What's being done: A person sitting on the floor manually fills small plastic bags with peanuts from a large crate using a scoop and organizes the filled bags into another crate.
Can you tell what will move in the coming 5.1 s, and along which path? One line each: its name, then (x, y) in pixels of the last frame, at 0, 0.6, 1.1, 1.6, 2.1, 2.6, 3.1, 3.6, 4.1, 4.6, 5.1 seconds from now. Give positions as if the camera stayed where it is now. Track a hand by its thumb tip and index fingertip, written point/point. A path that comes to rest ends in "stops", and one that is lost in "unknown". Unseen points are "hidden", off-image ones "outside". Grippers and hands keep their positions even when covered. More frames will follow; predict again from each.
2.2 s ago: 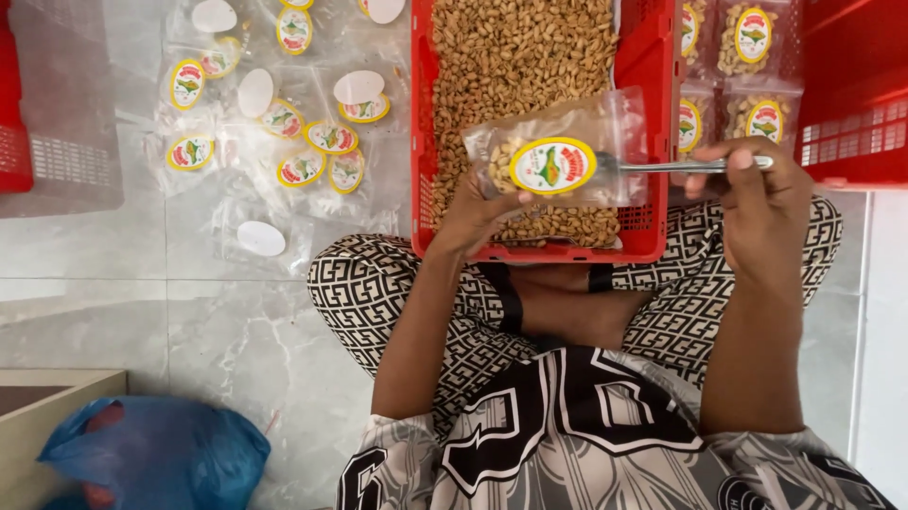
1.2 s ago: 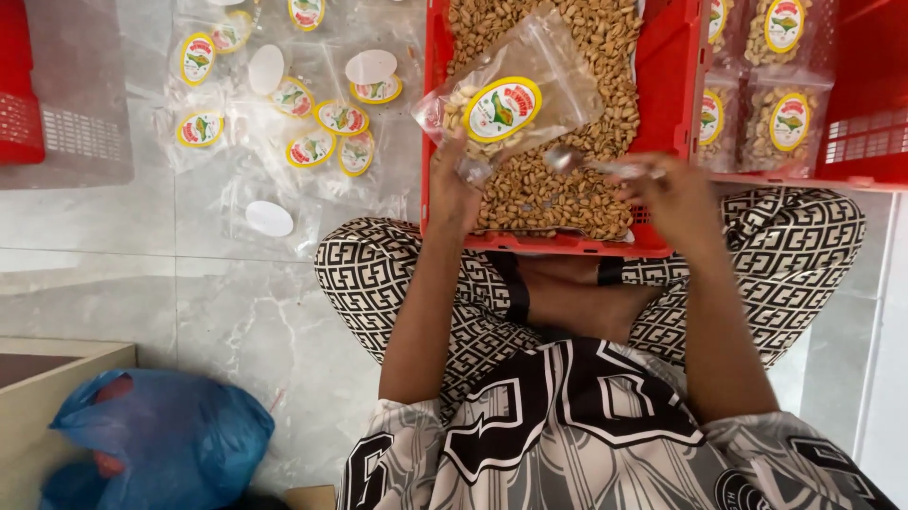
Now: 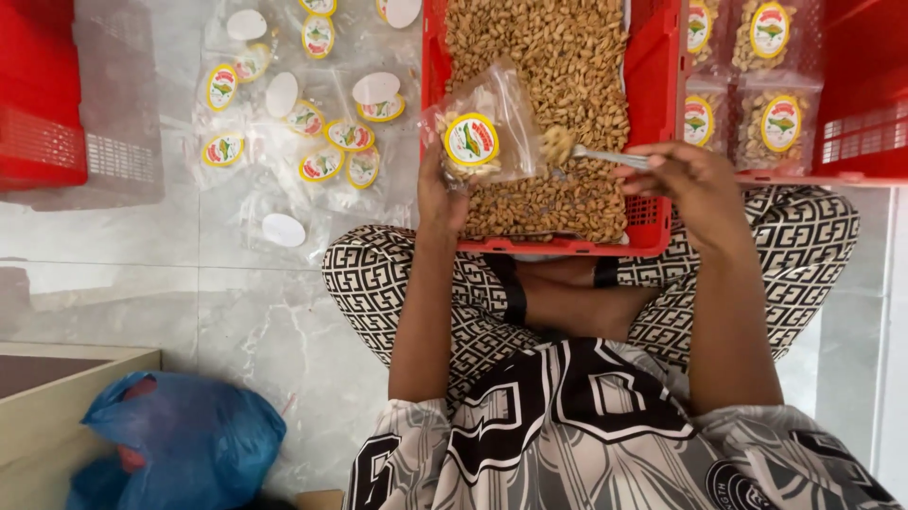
clear zip bag of peanuts with yellow oval label: (482, 130) (503, 134) (503, 134) (523, 141) (516, 127) (512, 116) (491, 113) (497, 114) (462, 106) (467, 107) (501, 121)
metal spoon: (603, 156) (654, 140) (655, 139) (638, 148) (636, 114) (574, 177) hidden hidden hidden (530, 190) (588, 153)
left hand: (432, 130)/(456, 128) (455, 140)/(461, 135) (457, 142)/(461, 135) (473, 145)/(478, 138) (461, 139)/(493, 133) (475, 151)/(468, 153) (450, 149)/(464, 131) (470, 156)/(468, 136) (438, 145)/(441, 144) (434, 147)/(441, 138) (460, 152)/(459, 133)
right hand: (655, 160)/(635, 152) (711, 144)/(690, 136) (713, 144)/(694, 134) (685, 146)/(661, 141) (724, 131)/(691, 120) (589, 172)/(572, 165) (539, 191)/(529, 187) (543, 224)/(522, 203) (551, 157)/(554, 150) (541, 176)/(534, 182) (637, 137)/(617, 131)

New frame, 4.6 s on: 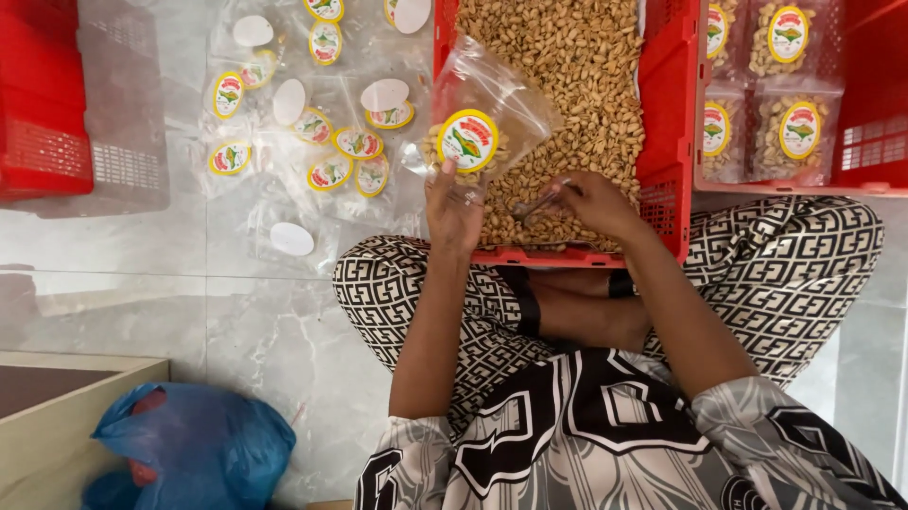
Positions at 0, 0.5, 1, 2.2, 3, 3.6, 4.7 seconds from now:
clear zip bag of peanuts with yellow oval label: (481, 119) (515, 131) (532, 140) (536, 139) (493, 125) (492, 123) (600, 178)
metal spoon: (543, 200) (603, 162) (725, 120) (710, 117) (686, 117) (557, 234) hidden
left hand: (448, 160)/(454, 151) (473, 163)/(471, 144) (487, 172)/(498, 152) (490, 173)/(500, 160) (460, 165)/(471, 148) (477, 174)/(461, 137) (575, 217)/(578, 181)
right hand: (555, 186)/(547, 191) (654, 146)/(633, 140) (807, 107)/(781, 107) (790, 110)/(761, 109) (774, 153)/(743, 128) (560, 222)/(559, 206) (622, 169)/(617, 168)

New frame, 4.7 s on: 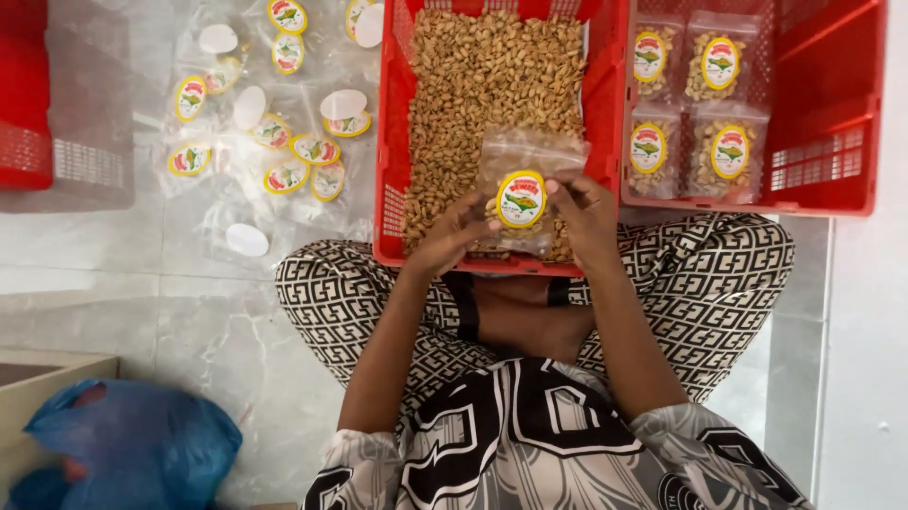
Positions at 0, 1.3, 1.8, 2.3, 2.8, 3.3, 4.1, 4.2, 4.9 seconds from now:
clear zip bag of peanuts with yellow oval label: (526, 191) (485, 190) (508, 195) (508, 189) (506, 182) (502, 186) (487, 178) (491, 181) (515, 195)
left hand: (502, 227)/(508, 194) (501, 216)/(495, 198) (511, 229)/(505, 203) (505, 221)/(504, 193) (504, 231)/(499, 184) (502, 224)/(496, 193) (492, 202)/(486, 179) (494, 204)/(489, 188) (507, 216)/(497, 211)
right hand: (545, 183)/(544, 183) (512, 193)/(516, 196) (510, 207)/(513, 206) (506, 228)/(500, 200) (508, 214)/(501, 195) (486, 215)/(477, 213) (481, 218)/(481, 220) (484, 219)/(483, 224) (509, 212)/(508, 205)

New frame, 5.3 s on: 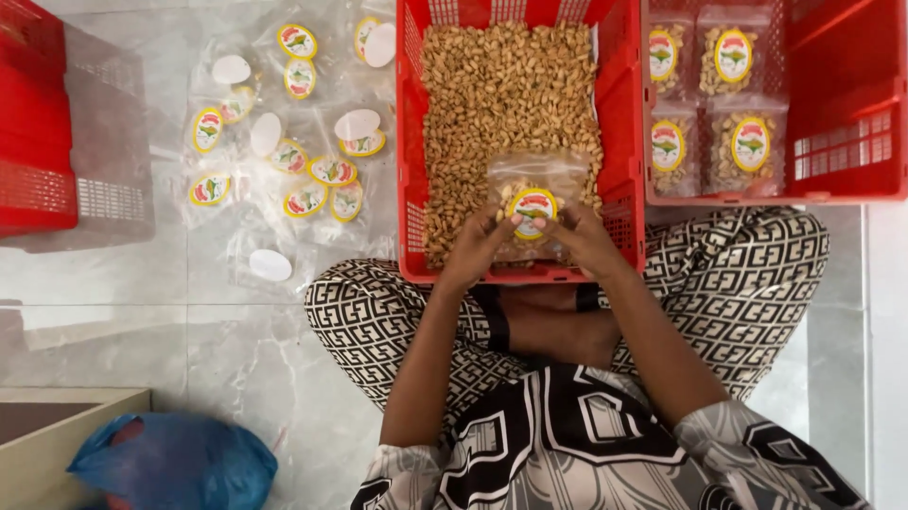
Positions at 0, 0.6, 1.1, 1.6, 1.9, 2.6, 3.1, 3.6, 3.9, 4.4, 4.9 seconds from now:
clear zip bag of peanuts with yellow oval label: (533, 207) (527, 199) (523, 201) (514, 205) (521, 213) (523, 212) (523, 215) (522, 213) (520, 208) stops
left hand: (534, 214)/(527, 224) (515, 206)/(514, 217) (522, 217)/(518, 210) (520, 227)/(511, 209) (525, 226)/(518, 208) (528, 231)/(517, 217) (526, 237)/(509, 210) (524, 229)/(509, 214) (520, 221)/(511, 208) (516, 217)/(507, 198) (520, 209)/(505, 205)
right hand: (533, 216)/(528, 206) (525, 208)/(530, 213) (517, 208)/(526, 210) (510, 239)/(519, 229) (509, 244)/(512, 249) (517, 251)/(510, 230) (505, 253)/(527, 269) (516, 246)/(514, 250) (515, 228)/(514, 244) (511, 214)/(510, 229) (519, 235)/(524, 246)

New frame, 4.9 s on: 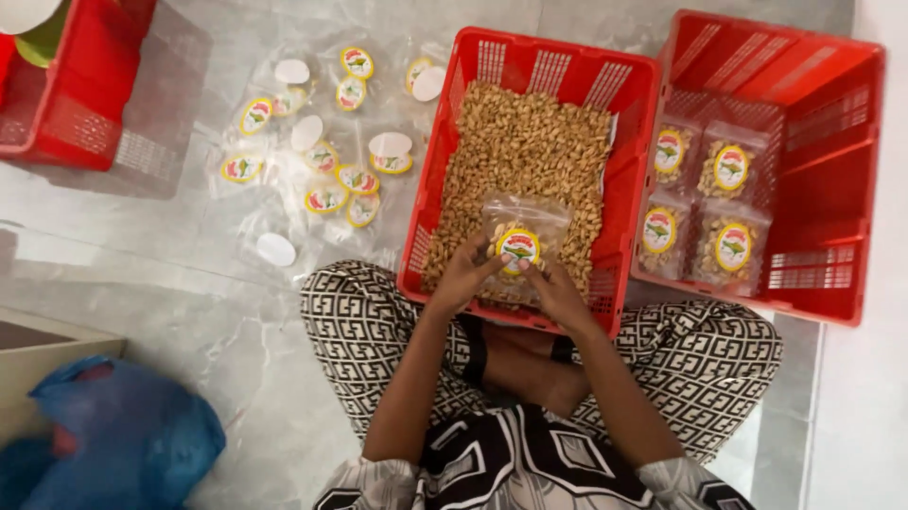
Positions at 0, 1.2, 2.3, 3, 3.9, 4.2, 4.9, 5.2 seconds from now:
clear zip bag of peanuts with yellow oval label: (519, 249) (531, 271) (528, 284) (525, 290) (530, 278) (532, 281) (528, 295) (534, 293)
left hand: (521, 254)/(508, 247) (521, 266)/(524, 253) (532, 260)/(531, 258) (536, 261)/(534, 258) (515, 245)/(518, 256) (517, 246)/(522, 251) (530, 257)/(524, 247) (540, 255)/(533, 248)
right hand: (515, 277)/(517, 288) (545, 254)/(544, 247) (529, 268)/(526, 264) (533, 255)/(527, 268) (568, 243)/(560, 262) (567, 243)/(560, 264) (541, 256)/(543, 248) (538, 254)/(540, 248)

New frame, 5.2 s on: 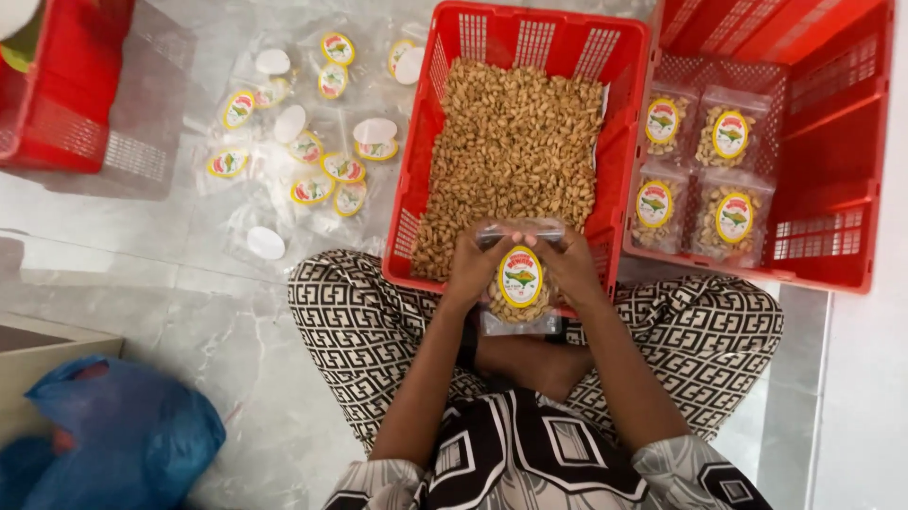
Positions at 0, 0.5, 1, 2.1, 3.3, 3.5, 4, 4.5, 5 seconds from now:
clear zip bag of peanuts with yellow oval label: (521, 276) (521, 280) (519, 274) (522, 269) (524, 271) (525, 267) (526, 262) (529, 260) (533, 265)
left hand: (525, 237)/(519, 230) (525, 241)/(517, 235) (515, 235)/(513, 230) (506, 227)/(511, 226) (524, 232)/(519, 227) (524, 229)/(520, 224) (509, 222)/(507, 219) (499, 217)/(501, 220) (522, 229)/(516, 222)
right hand: (523, 236)/(525, 230) (524, 236)/(527, 234) (534, 232)/(538, 235) (544, 221)/(552, 235) (529, 229)/(532, 232) (533, 227)/(535, 230) (541, 221)/(543, 227) (552, 216)/(558, 221) (549, 222)/(546, 226)

